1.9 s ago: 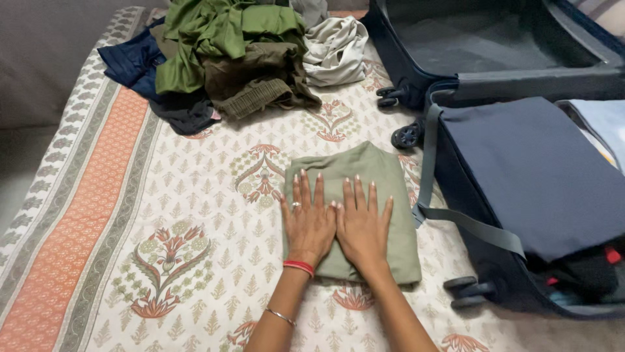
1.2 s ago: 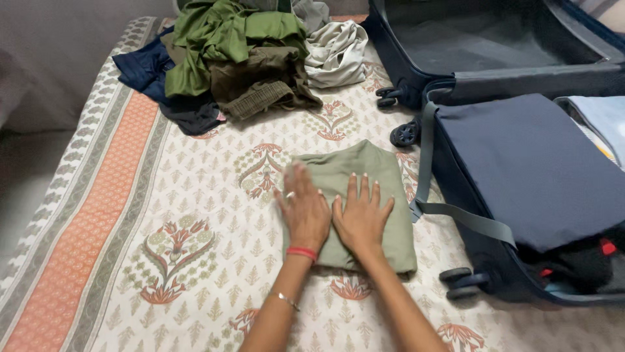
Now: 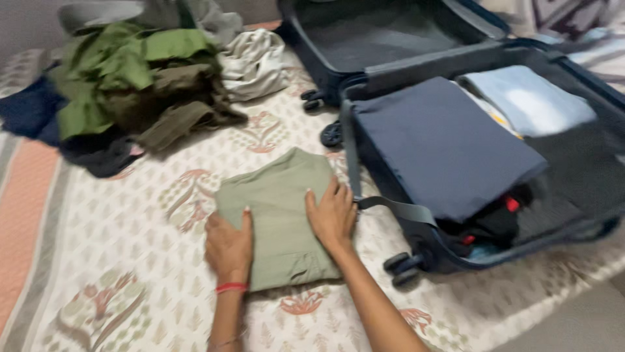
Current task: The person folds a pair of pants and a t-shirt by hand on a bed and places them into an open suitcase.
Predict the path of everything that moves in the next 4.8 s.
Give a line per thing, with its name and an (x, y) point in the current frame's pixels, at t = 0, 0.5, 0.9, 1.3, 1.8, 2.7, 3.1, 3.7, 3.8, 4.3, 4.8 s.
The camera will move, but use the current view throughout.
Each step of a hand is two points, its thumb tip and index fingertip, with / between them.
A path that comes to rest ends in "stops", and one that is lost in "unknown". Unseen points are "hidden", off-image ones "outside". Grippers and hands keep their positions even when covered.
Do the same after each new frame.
folded sage green pants: (282, 220) (297, 225) (377, 167) (531, 151) (596, 138) (587, 147) (580, 140) (583, 140) (577, 146) (569, 151) (563, 145)
left hand: (248, 208)/(216, 217) (245, 208)/(250, 208) (308, 134)/(317, 148) (493, 99)/(486, 114) (566, 86)/(535, 85) (551, 93)/(571, 58) (590, 134)/(606, 116) (567, 135)/(588, 112) (565, 131)/(589, 111) (557, 135)/(577, 115) (565, 134)/(578, 106)
right hand: (310, 192)/(337, 173) (346, 196)/(342, 199) (444, 170)/(431, 146) (597, 162)/(588, 151) outside (589, 141)/(624, 139) (587, 141)/(618, 134) (574, 139)/(601, 131) (560, 145)/(595, 133) (578, 119)/(604, 108) (587, 104)/(590, 109)

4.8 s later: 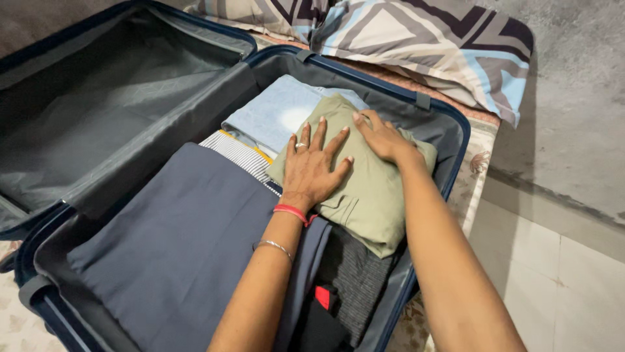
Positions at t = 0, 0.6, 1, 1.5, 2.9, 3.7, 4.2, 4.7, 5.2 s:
folded sage green pants: (356, 171) (362, 174) (364, 178) (372, 174) (372, 174) (372, 174) hidden hidden hidden
left hand: (351, 162)/(347, 127) (346, 151)/(327, 120) (336, 134)/(323, 94) (337, 150)/(323, 126) (271, 245)/(252, 205) outside outside outside outside
right hand: (356, 118)/(364, 113) (336, 129)/(335, 103) (338, 130)/(336, 105) (338, 133)/(343, 108) (291, 212)/(310, 176) outside outside outside outside

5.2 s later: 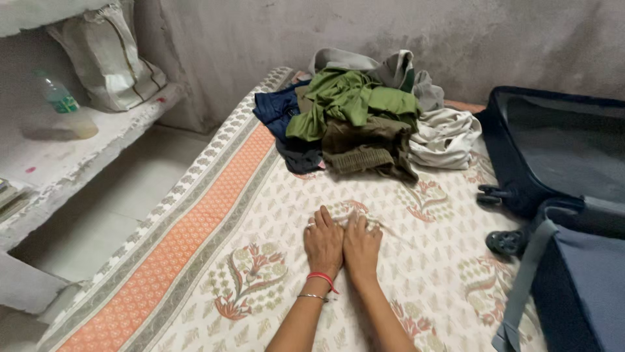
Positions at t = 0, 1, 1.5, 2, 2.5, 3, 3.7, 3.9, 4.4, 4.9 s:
black printed t-shirt: (300, 156) (303, 153) (312, 169) (326, 207) (340, 237) (423, 312) (396, 275) (394, 271) (408, 318) (379, 315)
left hand: (338, 223)/(323, 211) (322, 180)/(310, 179) (323, 200)/(318, 204) (358, 278)/(355, 272) (332, 257)/(323, 246) (318, 259)/(314, 254) (382, 302)/(381, 290) (384, 294)/(373, 284) (356, 294)/(358, 274) (318, 269)/(335, 261)
right hand: (350, 230)/(356, 212) (349, 227)/(357, 216) (354, 220)/(360, 220) (351, 240)/(360, 228) (378, 300)/(365, 272) (479, 348)/(473, 310) (389, 333)/(413, 300) (417, 312)/(419, 300) (491, 333)/(462, 316) (432, 324)/(429, 312)

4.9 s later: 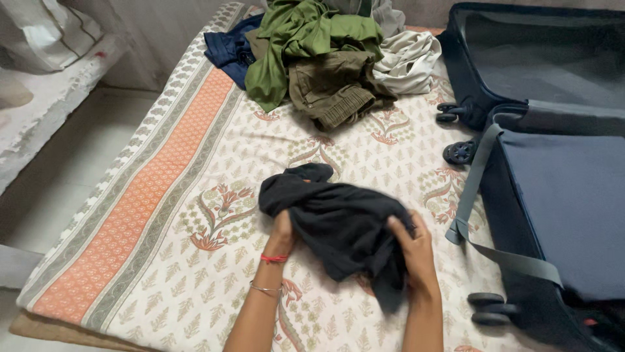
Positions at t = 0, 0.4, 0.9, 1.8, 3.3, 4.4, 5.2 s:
black printed t-shirt: (342, 223) (365, 214) (357, 203) (345, 201) (319, 199) (323, 191) (314, 152)
left hand: (287, 196)/(302, 187) (308, 198)/(335, 218) (286, 182)/(304, 188) (270, 186)/(274, 187) (270, 189)/(262, 189) (284, 174)/(276, 155) (200, 194)/(209, 180)
right hand: (386, 221)/(385, 214) (440, 231)/(421, 213) (455, 222)/(424, 198) (404, 231)/(410, 220) (381, 220)/(390, 214) (419, 186)/(393, 186) (412, 220)/(411, 200)

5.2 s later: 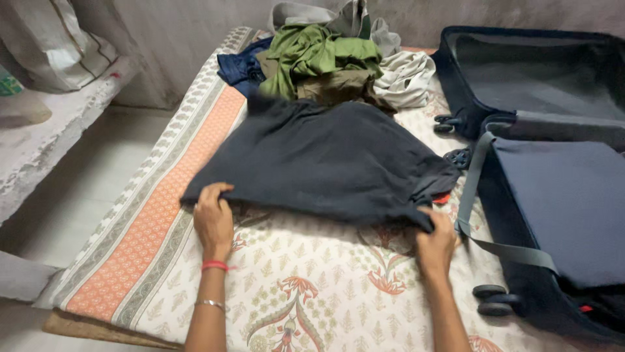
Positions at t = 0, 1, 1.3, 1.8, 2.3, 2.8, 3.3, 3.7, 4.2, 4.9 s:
black printed t-shirt: (327, 161) (322, 192) (322, 191) (319, 184) (297, 206) (291, 206) (283, 195) (290, 188) (288, 184) (274, 185)
left hand: (220, 201)/(228, 188) (193, 218)/(172, 214) (199, 181)/(194, 184) (202, 168)/(194, 176) (159, 172)/(151, 182) (183, 176)/(171, 174) (165, 170)/(163, 168) (154, 171)/(149, 178) (159, 180)/(163, 182) (115, 196)/(99, 182)
right hand: (421, 226)/(420, 207) (401, 253)/(423, 243) (365, 244)/(366, 239) (271, 248)/(284, 229) (224, 249)/(237, 253) (241, 149)/(256, 140) (229, 117)/(237, 115) (217, 127)/(221, 106) (232, 196)/(244, 179) (227, 247)/(227, 236)

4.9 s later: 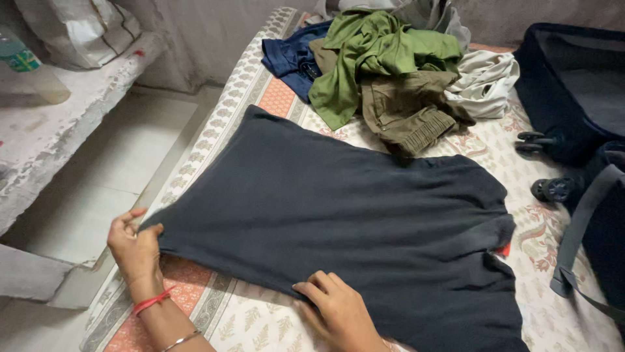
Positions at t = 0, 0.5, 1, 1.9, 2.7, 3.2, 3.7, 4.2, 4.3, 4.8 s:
black printed t-shirt: (347, 220) (354, 233) (350, 234) (376, 251) (366, 238) (346, 231) (343, 234) (344, 234) (347, 233) (359, 234)
left hand: (160, 223)/(141, 205) (331, 219)/(326, 198) (384, 251)/(359, 214) (509, 328)/(493, 287) (501, 336)/(497, 322) (492, 348)/(494, 337) outside outside outside outside
right hand: (299, 303)/(298, 288) (371, 306)/(377, 289) (509, 317)/(520, 326) outside (533, 308)/(485, 314) (502, 194)/(472, 197) (537, 167)/(520, 167) (485, 178)/(476, 191) (486, 180)/(479, 183) (527, 136)/(524, 137)

